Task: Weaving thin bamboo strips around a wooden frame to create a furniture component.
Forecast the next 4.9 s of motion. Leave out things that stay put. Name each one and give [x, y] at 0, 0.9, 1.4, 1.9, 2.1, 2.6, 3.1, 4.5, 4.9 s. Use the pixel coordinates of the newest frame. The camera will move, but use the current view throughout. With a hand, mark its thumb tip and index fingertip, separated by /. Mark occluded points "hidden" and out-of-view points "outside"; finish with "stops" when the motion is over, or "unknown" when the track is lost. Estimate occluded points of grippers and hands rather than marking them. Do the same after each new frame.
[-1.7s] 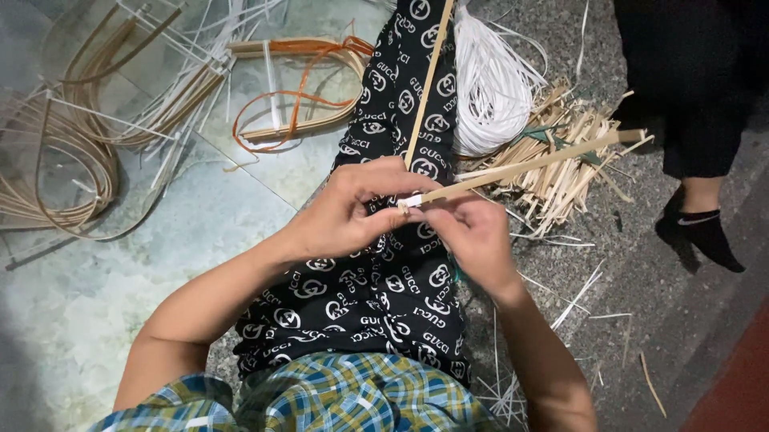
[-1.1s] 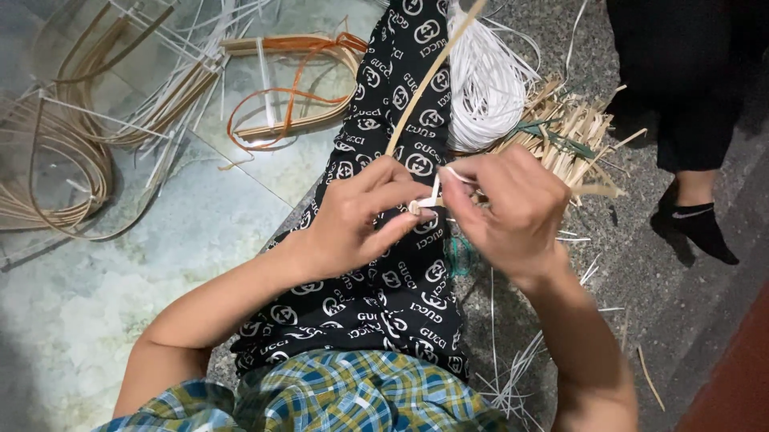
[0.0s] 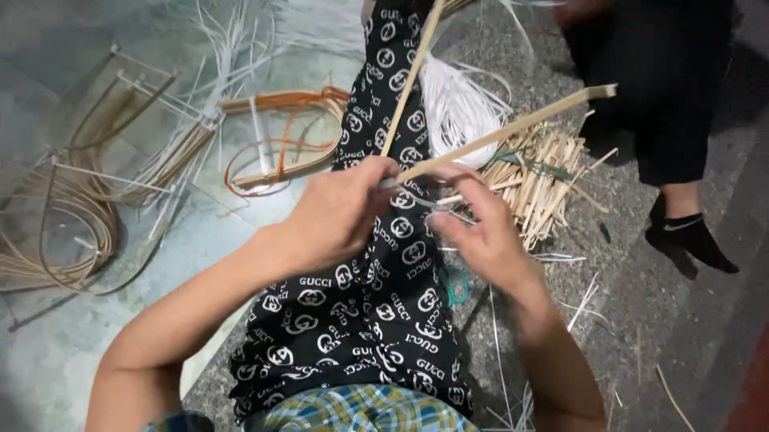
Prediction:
bent bamboo frame with crossbar: [388, 144] [346, 137] [344, 135] [358, 150] [319, 137] [337, 133] [314, 141] [329, 136] [346, 147]
white binding strip: [430, 204] [415, 207] [417, 210] [423, 225] [446, 239] [469, 235] [470, 223] [545, 223] [434, 205]
left hand: [385, 197]/[391, 172] [387, 221]/[399, 211] [386, 232]/[400, 212] [395, 235]/[414, 216] [390, 224]/[412, 209] [401, 231]/[424, 214] [393, 240]/[412, 220] [318, 157]/[320, 150] [392, 205]/[418, 178]
right hand: [427, 214]/[425, 174] [431, 234]/[424, 249] [440, 222]/[434, 234] [435, 255]/[429, 266] [525, 286]/[502, 285] [504, 282]/[480, 280] [552, 210]/[532, 216] [730, 323]/[733, 325] [462, 224]/[457, 197]

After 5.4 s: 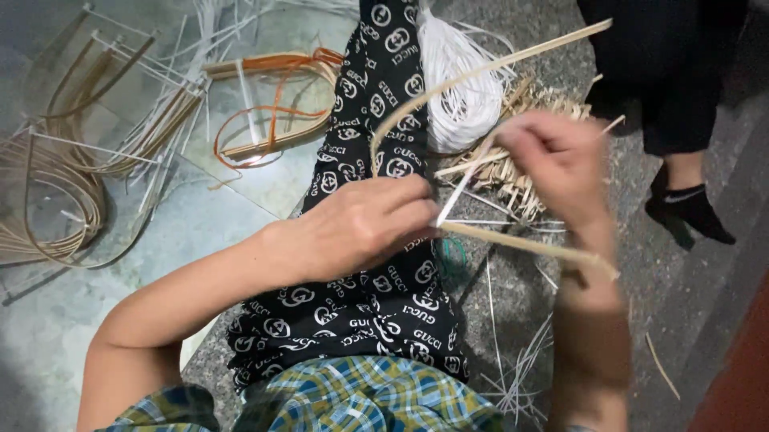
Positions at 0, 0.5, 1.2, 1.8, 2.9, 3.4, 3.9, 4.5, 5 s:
bent bamboo frame with crossbar: [375, 150] [375, 155] [319, 145] [306, 144] [331, 142] [340, 162] [313, 140] [324, 149] [331, 172]
white binding strip: [458, 192] [475, 186] [426, 247] [481, 207] [431, 242] [392, 297] [466, 238] [376, 198] [393, 213]
left hand: [417, 228]/[420, 208] [418, 238]/[431, 216] [394, 208]/[421, 179] [397, 216]/[421, 187] [381, 195]/[396, 174] [386, 215]/[399, 195] [295, 160]/[300, 159] [358, 197]/[363, 170] [350, 212]/[361, 188]
right hand: [498, 144]/[490, 154] [510, 145]/[499, 158] [441, 300]/[429, 311] [482, 218]/[469, 233] [469, 265]/[460, 268] [457, 186]/[455, 206] [609, 312]/[613, 313] [389, 223]/[379, 218] [406, 217]/[403, 231]

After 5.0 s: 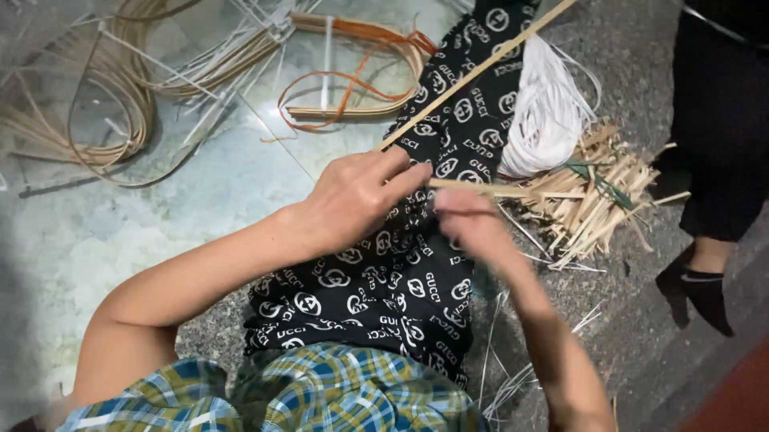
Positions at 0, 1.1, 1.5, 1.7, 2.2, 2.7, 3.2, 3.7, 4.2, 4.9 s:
bent bamboo frame with crossbar: [390, 140] [360, 146] [359, 149] [347, 144] [344, 150] [325, 145] [325, 151] [342, 154] [340, 159] [350, 159]
white binding strip: [429, 194] [396, 231] [420, 207] [430, 223] [434, 221] [424, 216] [425, 231] [433, 248] [428, 225] [419, 239]
left hand: [398, 191]/[420, 168] [372, 194]/[393, 167] [387, 204]/[404, 180] [392, 205]/[408, 179] [397, 209]/[411, 188] [386, 205]/[405, 177] [390, 207]/[409, 182] [400, 213]/[421, 190] [404, 222]/[430, 200] [399, 219]/[425, 195]
right hand: [442, 202]/[434, 216] [411, 268]/[406, 274] [432, 212]/[428, 224] [440, 246]/[438, 254] [451, 236]/[443, 250] [447, 238]/[436, 257] [436, 243]/[429, 254] [445, 301]/[438, 306] [438, 244]/[427, 233] [436, 262]/[428, 267]

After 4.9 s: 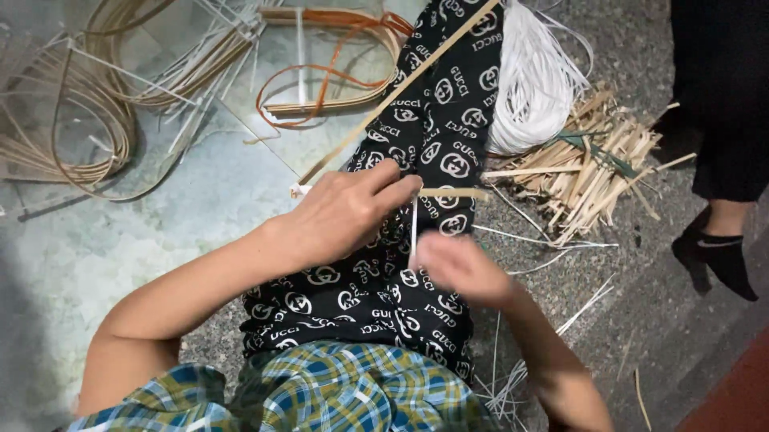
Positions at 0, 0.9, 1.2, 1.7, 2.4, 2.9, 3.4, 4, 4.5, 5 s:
bent bamboo frame with crossbar: [332, 154] [311, 150] [314, 151] [312, 149] [312, 146] [307, 149] [319, 158] [308, 152] [297, 152] [299, 151]
white binding strip: [415, 228] [407, 225] [441, 168] [430, 193] [435, 239] [437, 238] [460, 194] [429, 204] [420, 222] [418, 230]
left hand: [389, 211]/[413, 184] [385, 203]/[406, 175] [405, 213]/[417, 187] [405, 217]/[417, 196] [402, 217]/[424, 191] [403, 222]/[431, 199] [422, 229]/[431, 211] [411, 220]/[426, 201] [404, 219]/[422, 198] [403, 224]/[427, 198]
right hand: [433, 250]/[426, 256] [422, 246]/[418, 250] [456, 156]/[449, 166] [442, 190]/[437, 206] [443, 277]/[432, 292] [444, 232]/[428, 217] [481, 175]/[473, 182] [435, 222]/[426, 225] [428, 237]/[420, 248] [422, 260]/[414, 260]

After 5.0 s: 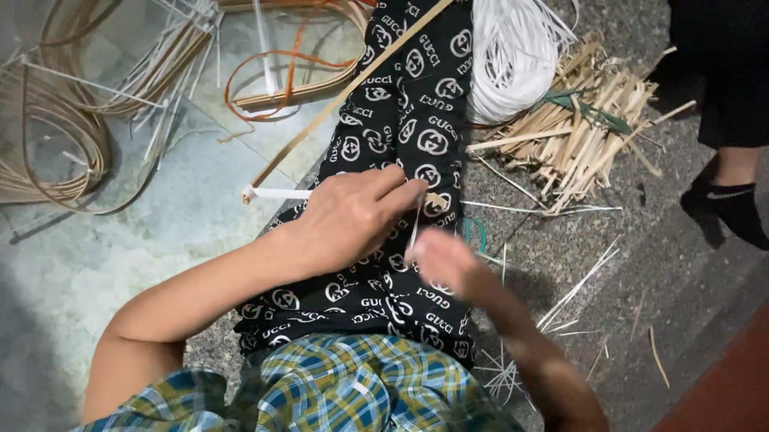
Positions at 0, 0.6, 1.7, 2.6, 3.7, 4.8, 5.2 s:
bent bamboo frame with crossbar: [286, 151] [293, 151] [291, 148] [285, 156] [321, 181] [316, 205] [248, 209]
white binding strip: [417, 222] [425, 252] [454, 213] [440, 254] [469, 225] [478, 233] [425, 270]
left hand: [398, 217]/[419, 189] [402, 224]/[427, 195] [422, 226]/[422, 221] [407, 221]/[430, 195] [456, 222]/[469, 231] outside [416, 174]/[437, 165]
right hand: [422, 252]/[414, 253] [429, 292]/[424, 308] [503, 214]/[491, 227] [448, 303]/[444, 307] [472, 240]/[470, 233] [528, 193]/[525, 185] [451, 220]/[447, 219]

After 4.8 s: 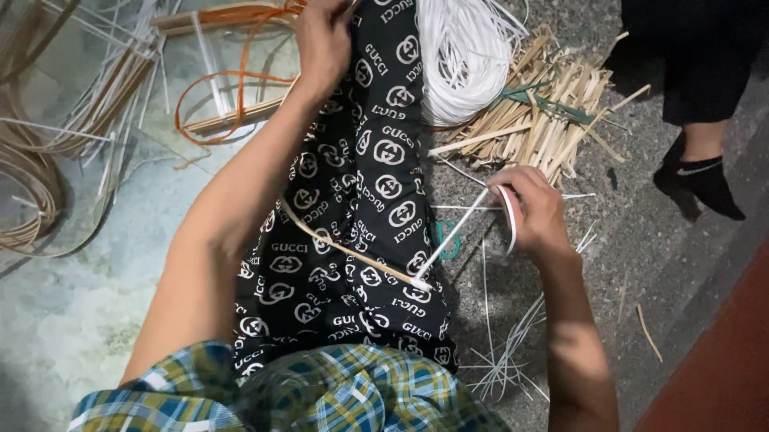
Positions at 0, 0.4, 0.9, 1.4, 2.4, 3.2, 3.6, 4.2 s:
bent bamboo frame with crossbar: [294, 220] [215, 230] [197, 264] [202, 311] [195, 275] [203, 277] stops
white binding strip: [454, 233] [402, 275] [397, 281] [405, 275] [408, 266] [416, 261] [414, 270] [410, 281]
left hand: [351, 7]/outside [383, 180]/[402, 170] [377, 232]/[400, 223] [405, 245]/[412, 245] [413, 278]/[406, 253] [407, 284]/[410, 261] [390, 272]/[426, 255] [385, 278]/[425, 254]
right hand: [498, 189]/[495, 182] [423, 222]/[419, 222] [413, 234]/[416, 228] [418, 226]/[420, 224] [412, 231]/[411, 229] [422, 232]/[423, 237] [469, 225]/[468, 240] [424, 279]/[417, 275]

